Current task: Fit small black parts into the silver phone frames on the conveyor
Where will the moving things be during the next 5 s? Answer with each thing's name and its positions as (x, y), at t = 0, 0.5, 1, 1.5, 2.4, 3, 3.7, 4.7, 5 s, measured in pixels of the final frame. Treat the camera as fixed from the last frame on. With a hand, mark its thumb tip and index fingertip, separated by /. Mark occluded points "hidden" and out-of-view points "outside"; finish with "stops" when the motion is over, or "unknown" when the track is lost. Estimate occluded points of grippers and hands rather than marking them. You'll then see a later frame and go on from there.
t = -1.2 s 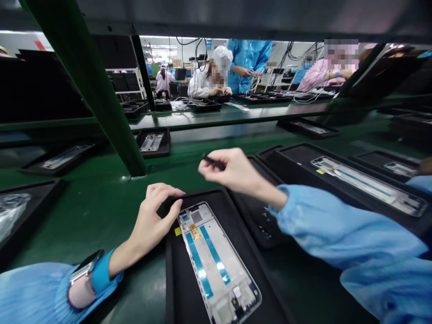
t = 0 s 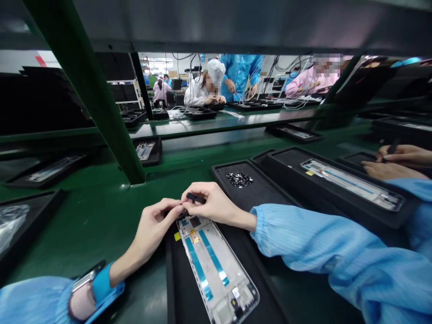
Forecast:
black tweezers: (196, 198) (196, 203) (198, 194) (197, 197) (189, 212) (190, 199) (206, 180) (193, 193) (187, 197)
small black part: (183, 205) (184, 211) (184, 212) (185, 215) stops
left hand: (183, 206)/(186, 206) (186, 210)/(186, 221) (183, 209)/(185, 216) (178, 212)/(181, 212) (181, 213)/(184, 215) (181, 218)/(184, 222) (179, 222)/(187, 215) (179, 223)/(185, 224) (180, 221)/(186, 223)
right hand: (186, 204)/(183, 204) (186, 210)/(182, 207) (185, 210)/(185, 209) (195, 208)/(191, 210) (193, 215)/(188, 215) (191, 211)/(189, 214) (194, 173)/(197, 195) (185, 203)/(187, 204) (183, 207)/(183, 209)

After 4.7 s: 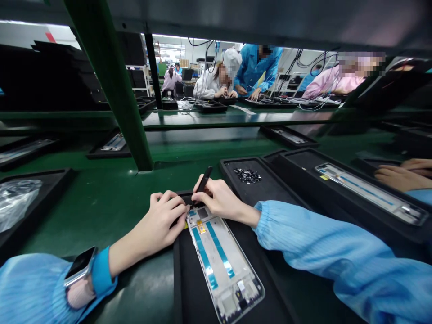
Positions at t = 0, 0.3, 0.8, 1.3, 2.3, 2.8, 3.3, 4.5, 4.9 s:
black tweezers: (202, 184) (196, 188) (201, 187) (206, 182) (299, 125) (411, 232) (288, 192) (262, 159) (265, 165)
black tray with silver phone frame: (221, 253) (221, 253) (221, 253) (221, 253) (209, 178) (204, 145) (205, 132) stops
right hand: (193, 194)/(195, 195) (191, 197)/(191, 200) (194, 194)/(196, 197) (195, 190)/(197, 193) (260, 138)/(253, 160) (397, 230)/(380, 249) (283, 200)/(279, 198) (255, 166)/(250, 166) (258, 168)/(252, 170)

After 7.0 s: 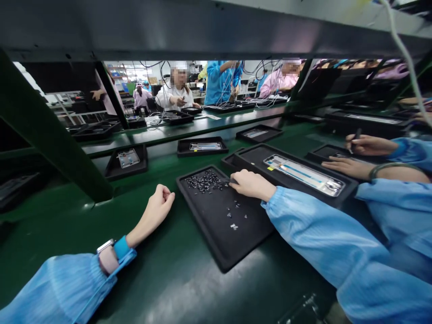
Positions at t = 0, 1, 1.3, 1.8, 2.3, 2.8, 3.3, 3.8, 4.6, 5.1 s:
black tweezers: (231, 181) (234, 179) (232, 180) (233, 179) (233, 178) (253, 198) (224, 174) (223, 179) (172, 202) (169, 210)
black tray with silver phone frame: (203, 146) (198, 146) (190, 149) (178, 199) (169, 287) (178, 282) stops
black tray of small black parts: (223, 212) (230, 203) stops
left hand: (173, 193)/(169, 197) (187, 155)/(185, 151) (176, 155)/(173, 151) (120, 195)/(124, 189) (123, 238)/(133, 234) (131, 239)/(140, 230) (132, 234)/(142, 234) (133, 234)/(143, 236) (143, 220)/(147, 223) (154, 223)/(158, 223)
right hand: (230, 185)/(233, 183) (238, 183)/(239, 182) (238, 184)/(238, 182) (237, 185)/(237, 183) (239, 183)/(240, 181) (245, 204)/(243, 206) (218, 179)/(216, 181) (220, 184)/(216, 186) (170, 212)/(164, 214) (160, 218)/(154, 214)

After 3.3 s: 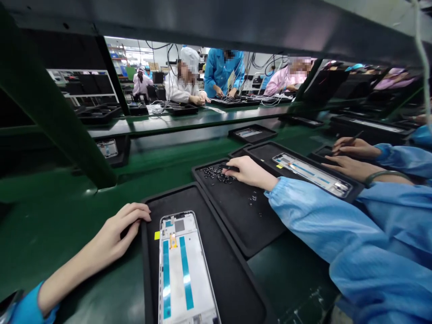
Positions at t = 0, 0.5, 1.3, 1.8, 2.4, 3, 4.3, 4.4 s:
black tweezers: (232, 168) (230, 173) (180, 192) (178, 200) (180, 193) (180, 190) (183, 209) (183, 209)
small black part: hidden hidden (171, 205) (165, 208) (165, 206) (163, 207) (169, 223) (169, 223)
left hand: (139, 222)/(148, 223) (140, 222)/(149, 224) (152, 208)/(155, 211) (162, 211)/(165, 212) (166, 211)/(169, 215) (163, 208)/(165, 211) (164, 226)/(167, 223) (164, 226)/(167, 223)
right hand: (225, 172)/(222, 174) (226, 178)/(222, 179) (178, 202)/(172, 204) (169, 207)/(162, 203) (169, 203)/(164, 205) (165, 205)/(163, 206) (178, 217)/(177, 220) (178, 217)/(177, 220)

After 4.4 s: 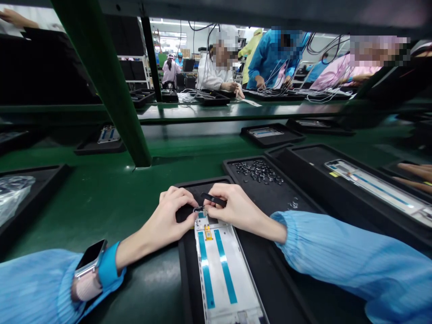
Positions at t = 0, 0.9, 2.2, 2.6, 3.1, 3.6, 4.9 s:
black tweezers: (215, 199) (212, 201) (209, 206) (208, 208) (210, 201) (211, 189) (216, 186)
right hand: (209, 206)/(208, 209) (210, 206)/(211, 209) (210, 210)/(209, 210) (210, 211)/(209, 210) (210, 207)/(208, 210) (210, 206)/(207, 208) (203, 196)/(207, 199)

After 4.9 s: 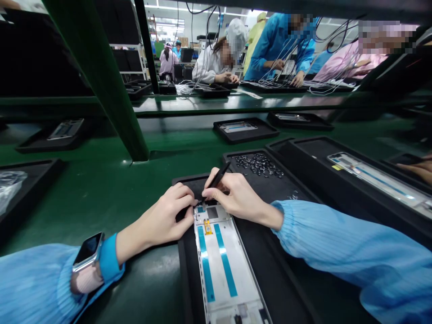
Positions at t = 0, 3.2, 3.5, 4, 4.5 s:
black tweezers: (216, 180) outside (284, 160) (279, 164) (278, 166)
black tray with silver phone frame: (243, 130) (200, 257) (205, 260) stops
left hand: (191, 207)/(199, 210) (174, 185)/(178, 181) (177, 194)/(177, 188) (182, 207)/(176, 212) (183, 207)/(176, 212)
right hand: (202, 190)/(206, 193) (284, 318)/(278, 318) (270, 170)/(276, 173) (269, 170)/(268, 171) (268, 173)/(267, 174)

